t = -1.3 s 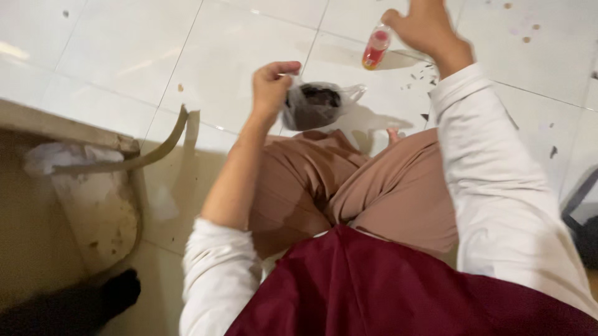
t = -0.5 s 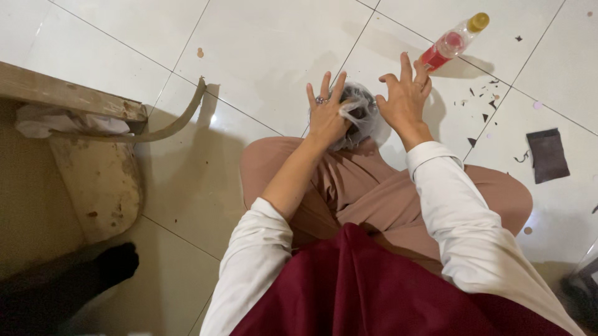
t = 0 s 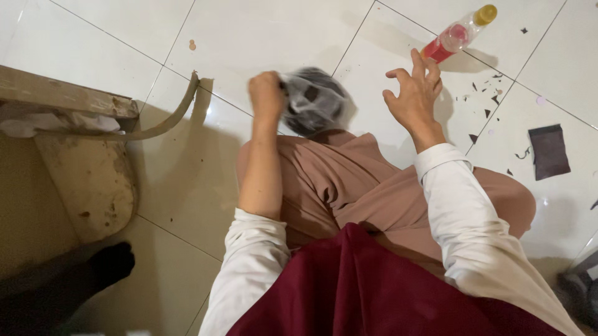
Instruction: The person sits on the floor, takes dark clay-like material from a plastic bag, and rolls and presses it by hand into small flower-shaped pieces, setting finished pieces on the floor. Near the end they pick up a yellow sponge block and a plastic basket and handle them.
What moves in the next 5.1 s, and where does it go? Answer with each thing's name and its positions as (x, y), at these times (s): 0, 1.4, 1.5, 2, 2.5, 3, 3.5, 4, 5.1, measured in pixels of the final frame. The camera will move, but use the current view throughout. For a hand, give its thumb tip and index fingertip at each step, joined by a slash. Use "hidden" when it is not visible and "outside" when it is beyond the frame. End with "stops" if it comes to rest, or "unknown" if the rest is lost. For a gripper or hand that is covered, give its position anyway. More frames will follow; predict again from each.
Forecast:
translucent plastic bag of dark pieces: (313, 101) (266, 87) stops
small dark flower-shaped piece: hidden (343, 106) (342, 107) (339, 109) (339, 114) (348, 111) (354, 101) stops
left hand: (282, 83)/(280, 83) (348, 104)/(347, 93) (346, 103)/(346, 93) (340, 106)/(345, 97) (338, 109)/(346, 100) (348, 110)/(354, 100) (348, 101)/(355, 94) (350, 113)/(358, 102) (347, 119)/(359, 101)
right hand: (385, 96)/(388, 82) (387, 92)/(384, 78) (387, 95)/(383, 81) (391, 103)/(386, 88) (401, 104)/(382, 90) (405, 109)/(383, 95) (395, 114)/(377, 111) (382, 123)/(372, 127) (377, 133)/(375, 136)

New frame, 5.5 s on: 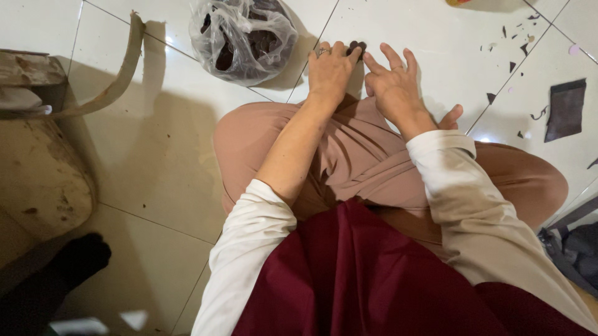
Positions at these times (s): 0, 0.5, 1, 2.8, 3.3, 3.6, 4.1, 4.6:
small dark flower-shaped piece: (357, 49) (346, 50) (341, 47) (353, 54) stops
left hand: (342, 70)/(357, 47) (332, 61)/(348, 46) (317, 61)/(344, 40) (471, 199)/(500, 187) (468, 202)/(502, 186) (466, 198)/(500, 184) (497, 186)/(521, 175) (542, 189)/(565, 184)
right hand: (379, 90)/(376, 97) (385, 79)/(374, 80) (588, 134)/(594, 120) unknown

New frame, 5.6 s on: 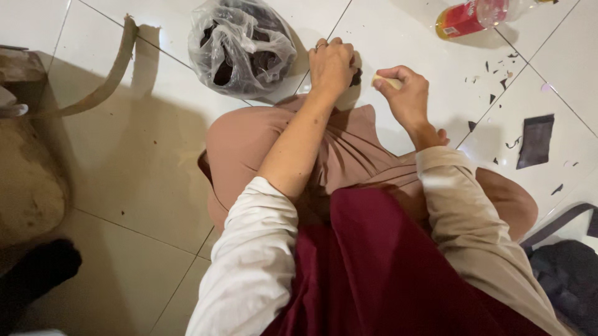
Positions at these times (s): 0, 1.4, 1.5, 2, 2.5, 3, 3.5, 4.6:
yellow sponge block: (385, 81) (373, 89) (380, 81) (378, 81) (408, 68) (362, 76) (372, 76) (364, 77)
left hand: (353, 68)/(349, 60) (351, 70)/(354, 66) (351, 70)/(354, 67) (351, 67)/(353, 67) (353, 64)/(355, 66) (343, 72)/(342, 60) stops
right hand: (377, 82)/(380, 75) (369, 86)/(367, 84) (370, 82)/(373, 77) (369, 81)/(372, 78) (394, 67)/(402, 56) (361, 78)/(362, 74) stops

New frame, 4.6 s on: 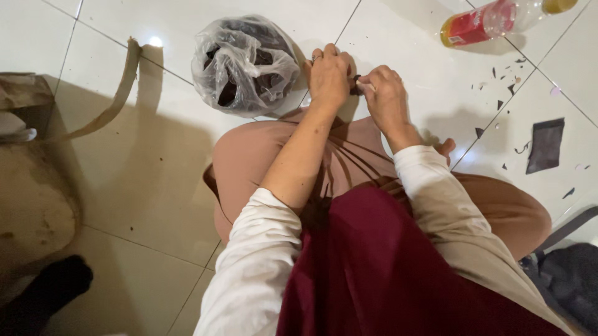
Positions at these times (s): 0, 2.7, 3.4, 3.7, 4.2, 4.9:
plastic bottle with red label and yellow cap: (498, 19) hidden (349, 17) (362, 15) (362, 33) (362, 33)
small dark flower-shaped piece: (356, 85) hidden (354, 83) (354, 83) (357, 80) (369, 82)
yellow sponge block: (368, 86) (541, 26) (498, 46) (541, 55) (388, 77) (394, 81)
right hand: (362, 84)/(366, 79) (537, 13)/(535, 9) (529, 24)/(523, 15) (571, 35)/(562, 26) (378, 75)/(378, 70) (388, 79)/(390, 73)

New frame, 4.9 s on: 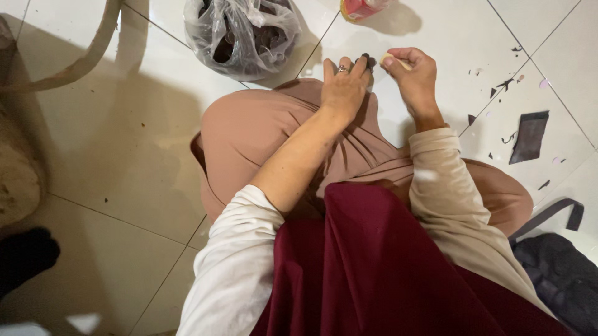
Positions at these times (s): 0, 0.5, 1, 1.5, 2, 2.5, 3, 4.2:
yellow sponge block: (392, 62) (392, 65) (377, 79) (381, 78) (387, 73) (381, 65) (384, 62) (367, 57)
left hand: (358, 86)/(366, 69) (357, 92)/(367, 67) (352, 94)/(365, 69) (354, 91)/(365, 70) (354, 93)/(364, 71) (353, 95)/(363, 73) (351, 98)/(363, 73) (349, 99)/(363, 73)
right hand: (387, 59)/(388, 53) (381, 64)/(384, 59) (375, 77)/(378, 74) (375, 75)/(379, 73) (376, 70)/(379, 66) (372, 60)/(375, 58) (373, 62)/(377, 58) (361, 58)/(362, 54)

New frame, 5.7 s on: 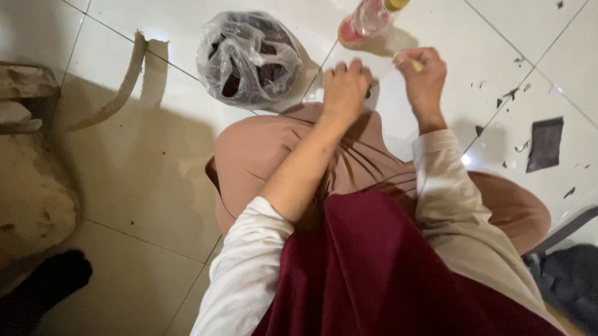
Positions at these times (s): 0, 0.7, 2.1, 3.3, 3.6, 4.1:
small dark flower-shaped piece: (367, 92) (364, 89) (360, 77) (360, 76) (362, 72) (367, 78)
yellow sponge block: (413, 63) (404, 60) hidden (390, 81) (394, 73) (386, 72)
left hand: (361, 87)/(361, 85) (356, 86)/(364, 77) (352, 72)/(348, 69) (352, 71)/(344, 72) (356, 67)/(347, 71) (363, 73)/(361, 69)
right hand: (397, 59)/(400, 57) (395, 58)/(401, 57) (365, 84)/(369, 81) (385, 78)/(386, 76) (387, 70)/(390, 70) (381, 73)/(388, 68)

